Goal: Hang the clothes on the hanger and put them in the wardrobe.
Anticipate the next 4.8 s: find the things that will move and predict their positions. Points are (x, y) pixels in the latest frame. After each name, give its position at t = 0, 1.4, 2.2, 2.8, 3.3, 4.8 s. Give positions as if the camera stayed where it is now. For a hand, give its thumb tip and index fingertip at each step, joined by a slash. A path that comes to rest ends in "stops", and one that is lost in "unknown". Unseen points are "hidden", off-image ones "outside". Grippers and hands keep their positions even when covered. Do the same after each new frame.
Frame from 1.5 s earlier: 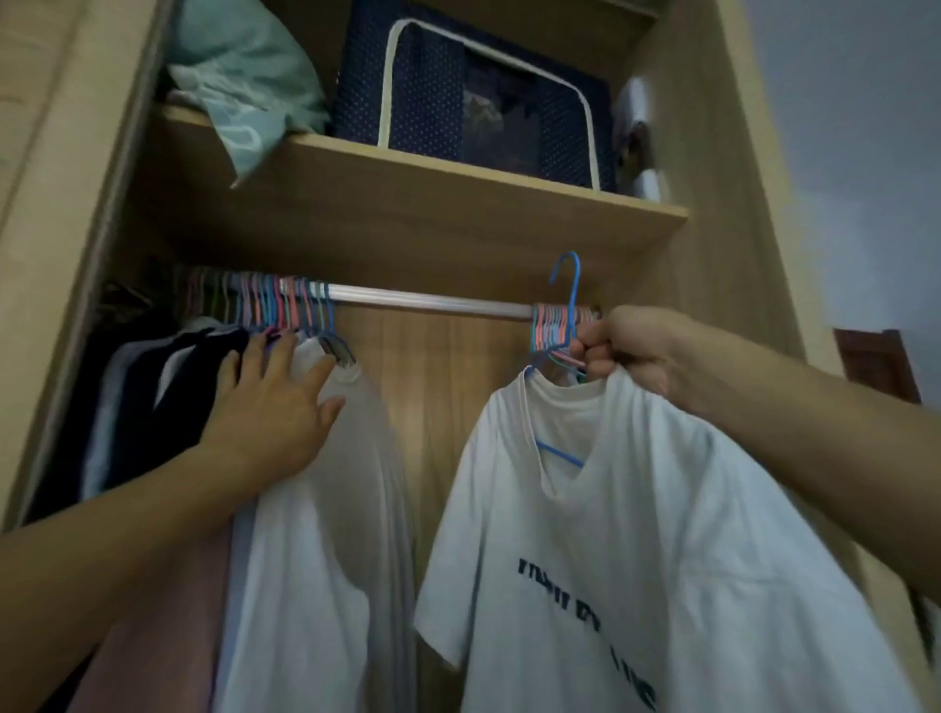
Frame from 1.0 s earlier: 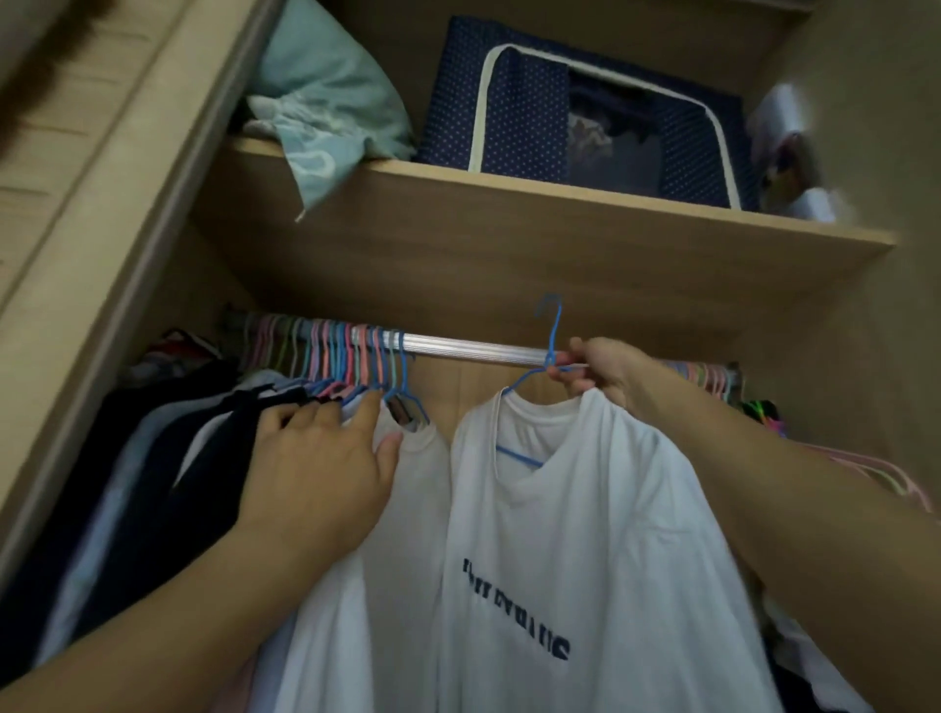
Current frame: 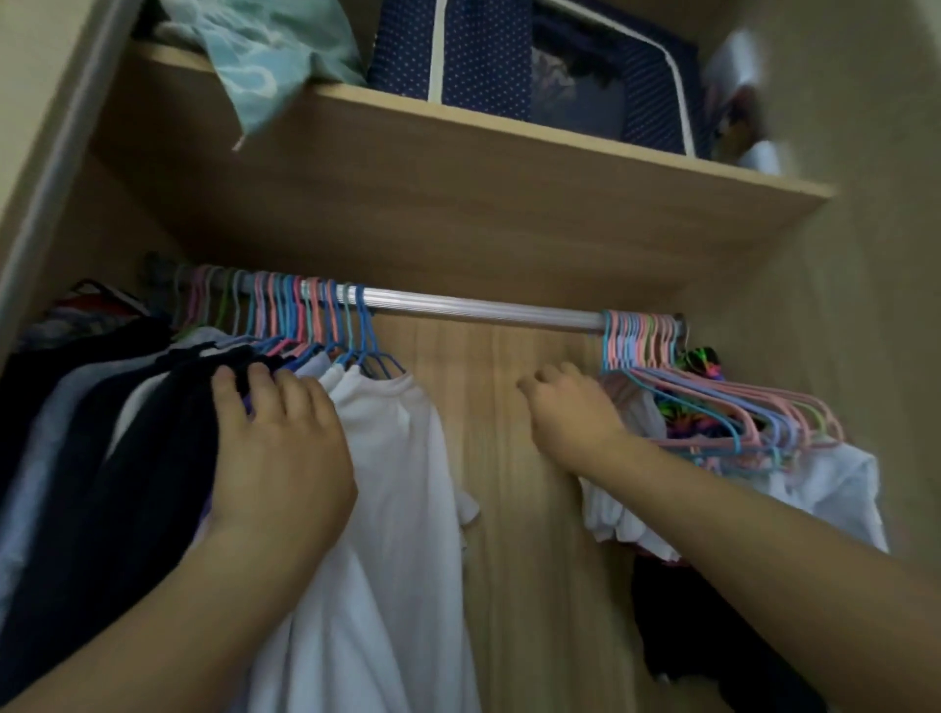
turquoise hanger: (669, 400) (681, 635) hidden hidden hidden hidden
left hand: (309, 431)/(287, 388) (526, 648)/(504, 538) unknown
right hand: (541, 416)/(527, 391) outside/(706, 616) unknown

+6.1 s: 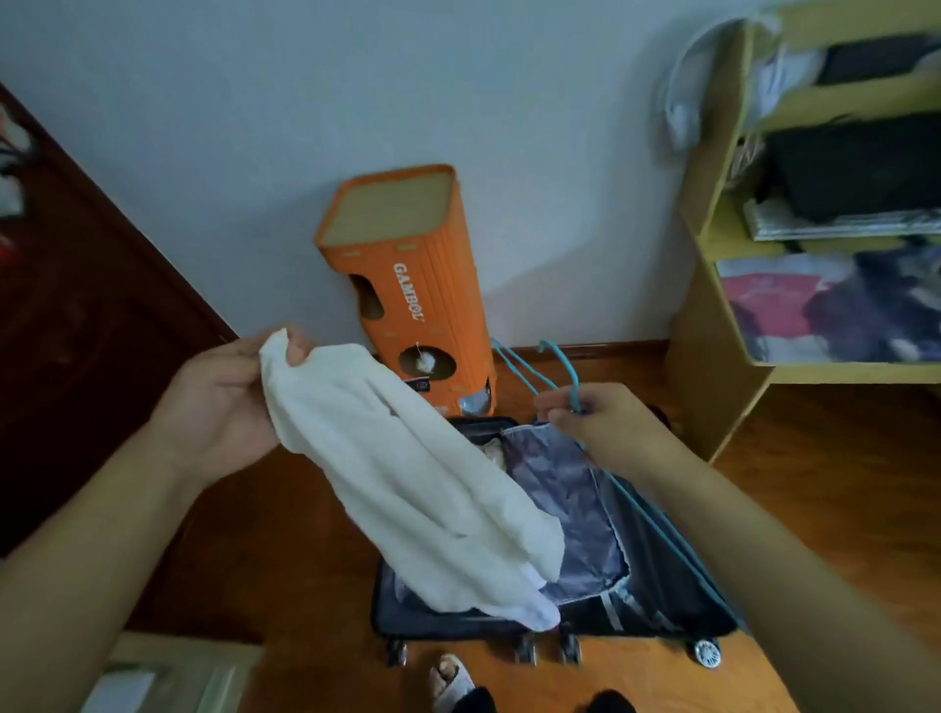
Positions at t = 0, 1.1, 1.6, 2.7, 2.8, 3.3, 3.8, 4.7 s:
turquoise hanger: (581, 426) (601, 301) (689, 338) (650, 371) (675, 381) (742, 470) (795, 510) (680, 458)
plain white T-shirt: (426, 485) (605, 523) (629, 503) (536, 511) (521, 524) (527, 510) (467, 518) (505, 551)
left hand: (292, 370)/(294, 366) (542, 445)/(552, 436) (590, 462)/(588, 438) (385, 481)/(396, 469) (345, 472)/(360, 482) (386, 458)/(458, 367) (420, 437)/(469, 367) (553, 449)/(636, 365)
right hand: (553, 408)/(535, 402) (595, 327)/(570, 339) (638, 292)/(598, 304) (606, 323)/(588, 334) (635, 350)/(624, 357) (702, 459)/(699, 471) (786, 471)/(786, 522) (649, 423)/(651, 458)

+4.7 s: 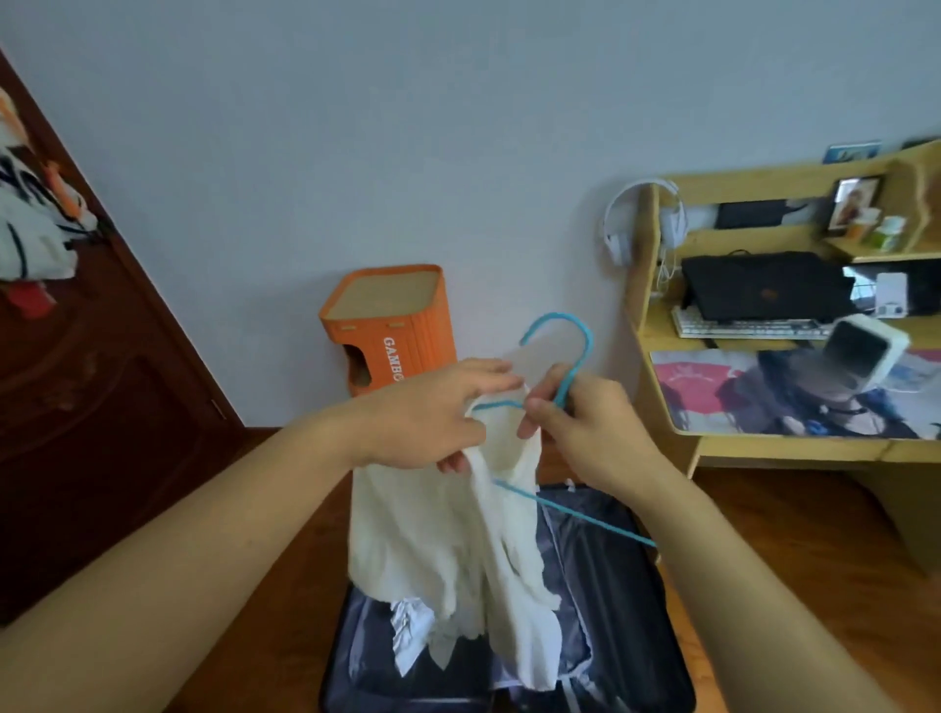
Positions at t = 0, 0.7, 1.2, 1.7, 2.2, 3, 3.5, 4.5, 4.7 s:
turquoise hanger: (544, 426) (614, 379) (538, 309) (419, 326) (333, 339) (431, 305) (414, 289) outside outside
plain white T-shirt: (448, 544) (457, 479) (476, 502) (411, 503) (433, 505) (445, 487) (431, 481) (0, 599) outside
left hand: (469, 421)/(522, 372) (391, 271)/(390, 314) (494, 292)/(472, 321) (365, 313)/(343, 334) (271, 336)/(259, 364) (363, 294)/(365, 298) (283, 335)/(263, 357) outside outside
right hand: (528, 406)/(526, 424) (608, 343)/(620, 358) (586, 336)/(590, 346) (582, 482)/(550, 461) (615, 417)/(588, 386) (515, 313)/(536, 333) (484, 271)/(485, 285) outside outside

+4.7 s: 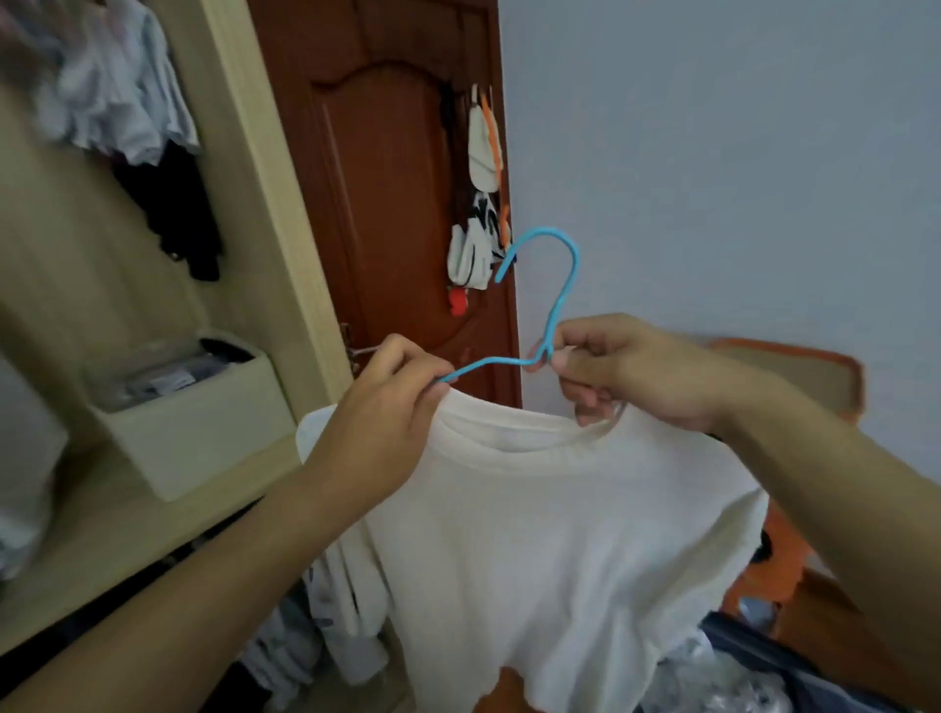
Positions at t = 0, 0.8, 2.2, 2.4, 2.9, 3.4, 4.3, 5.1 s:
turquoise hanger: (537, 368) outside outside outside outside outside outside hidden
plain white T-shirt: (537, 559) (103, 302) outside outside outside outside outside hidden
pink hanger: hidden hidden hidden hidden hidden hidden outside (449, 654)
left hand: (433, 374)/(443, 367) outside outside outside outside outside outside (323, 595)/(332, 610)
right hand: (548, 357)/(530, 370) outside outside outside outside outside outside (545, 712)/outside

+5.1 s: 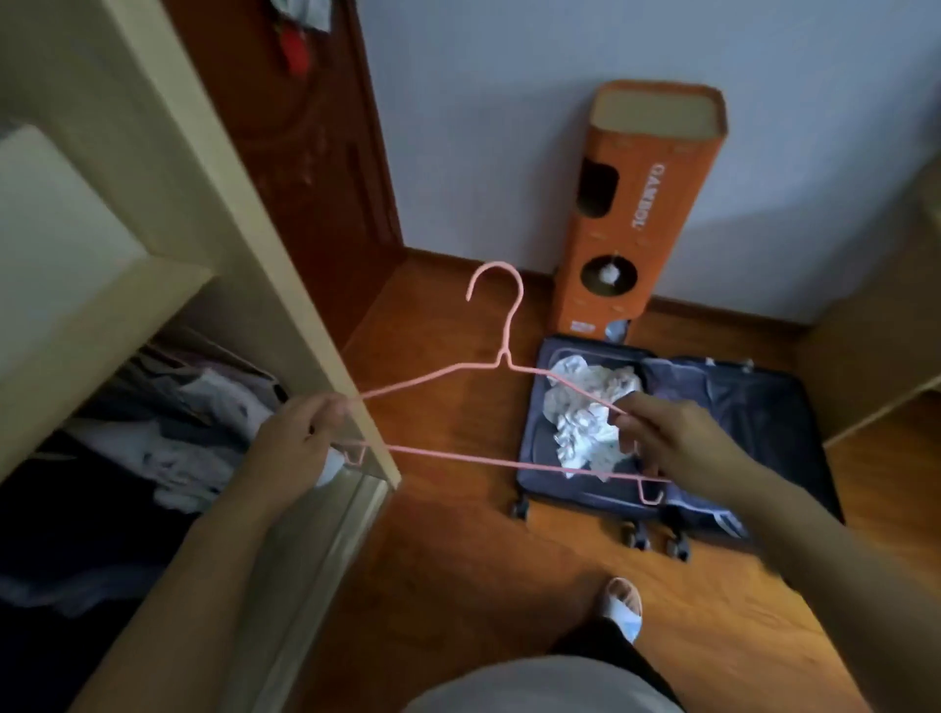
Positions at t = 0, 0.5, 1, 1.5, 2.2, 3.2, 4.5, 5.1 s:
pink hanger: (503, 404) (803, 430) (759, 417) (708, 426) (717, 435) outside outside outside
white T-shirt with small picture print: (588, 426) (588, 426) (588, 426) (605, 423) (610, 417) (821, 366) (805, 412) (884, 435)
left hand: (339, 402)/(349, 414) (673, 395)/(683, 411) (613, 430)/(613, 436) (622, 392)/(612, 386) (610, 416)/(605, 421) (914, 264)/outside (863, 364)/(856, 324) outside
right hand: (614, 411)/(621, 435) (796, 404)/(792, 425) (768, 411)/(766, 425) (717, 418)/(709, 421) (722, 425)/(715, 433) (932, 320)/(913, 321) outside outside

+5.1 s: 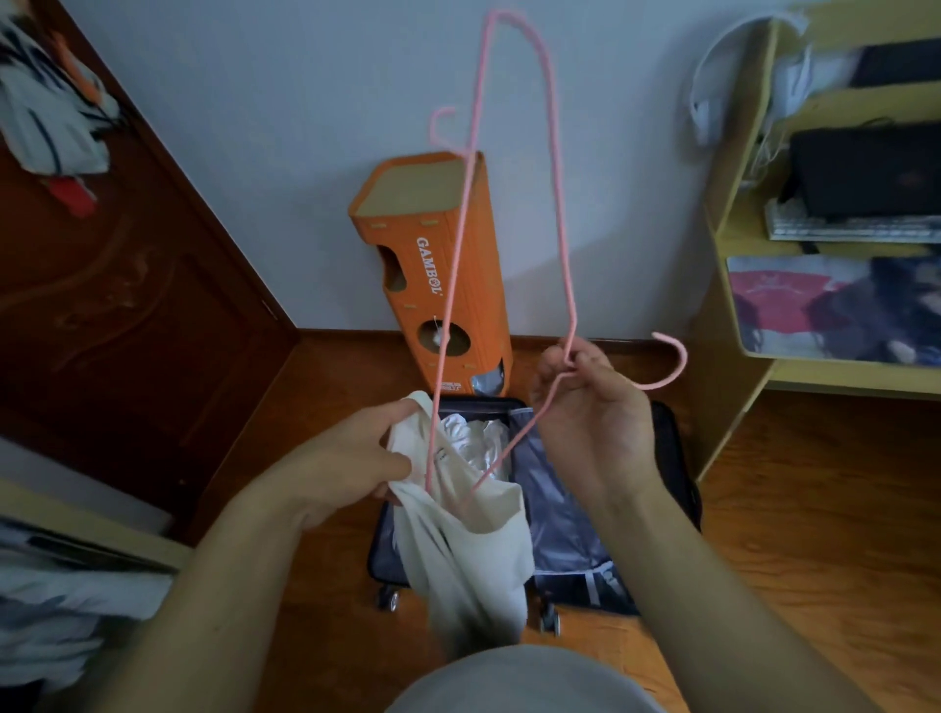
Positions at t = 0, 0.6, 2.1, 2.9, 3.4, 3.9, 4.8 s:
pink hanger: (522, 345) (568, 439) (488, 357) (318, 298) (25, 360) outside hidden
white T-shirt with small picture print: (463, 551) (498, 518) (468, 493) (390, 451) (131, 501) outside hidden
left hand: (398, 467)/(441, 427) (398, 467)/(407, 408) (332, 393)/(344, 382) (266, 309)/(286, 293) outside/(7, 350) outside unknown
right hand: (565, 364)/(560, 350) (617, 424)/(591, 444) (563, 352)/(566, 369) (532, 303)/(544, 257) (259, 281)/(274, 271) outside unknown

